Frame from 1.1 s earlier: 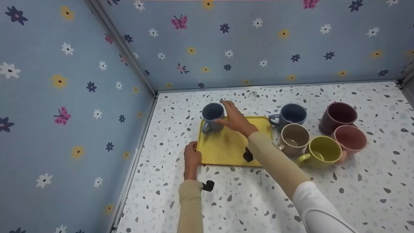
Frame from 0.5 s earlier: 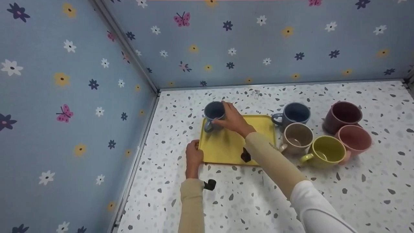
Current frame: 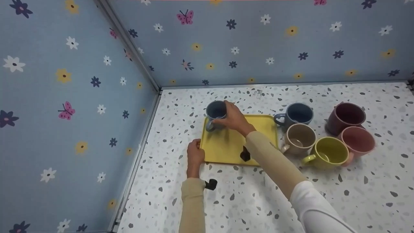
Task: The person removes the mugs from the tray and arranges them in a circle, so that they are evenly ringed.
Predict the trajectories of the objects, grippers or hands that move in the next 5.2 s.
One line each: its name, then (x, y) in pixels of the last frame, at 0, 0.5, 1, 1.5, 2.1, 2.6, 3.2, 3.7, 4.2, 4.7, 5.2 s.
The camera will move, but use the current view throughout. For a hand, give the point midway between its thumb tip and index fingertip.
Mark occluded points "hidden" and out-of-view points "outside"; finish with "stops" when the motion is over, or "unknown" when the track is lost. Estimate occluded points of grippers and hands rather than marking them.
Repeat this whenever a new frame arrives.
blue mug: (217, 114) (218, 115) (229, 111) (242, 103) (262, 96) (280, 91) (300, 87) (310, 90) (315, 94) (315, 95) (314, 98)
right hand: (215, 108) (214, 111) (224, 107) (238, 97) (257, 90) (275, 84) (296, 81) (306, 84) (312, 89) (312, 91) (310, 96)

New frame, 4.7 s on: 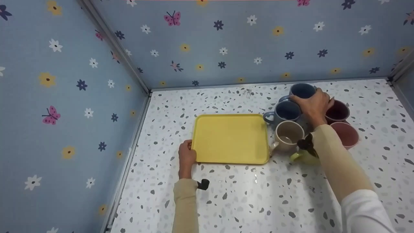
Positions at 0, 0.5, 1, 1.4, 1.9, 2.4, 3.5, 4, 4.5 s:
blue mug: (301, 93) (301, 96) (301, 96) (302, 97) (303, 98) (304, 98) (304, 99) (306, 100) (307, 101)
right hand: (298, 89) (297, 94) (298, 95) (299, 91) (299, 92) (302, 93) (300, 91) (303, 92) (306, 94)

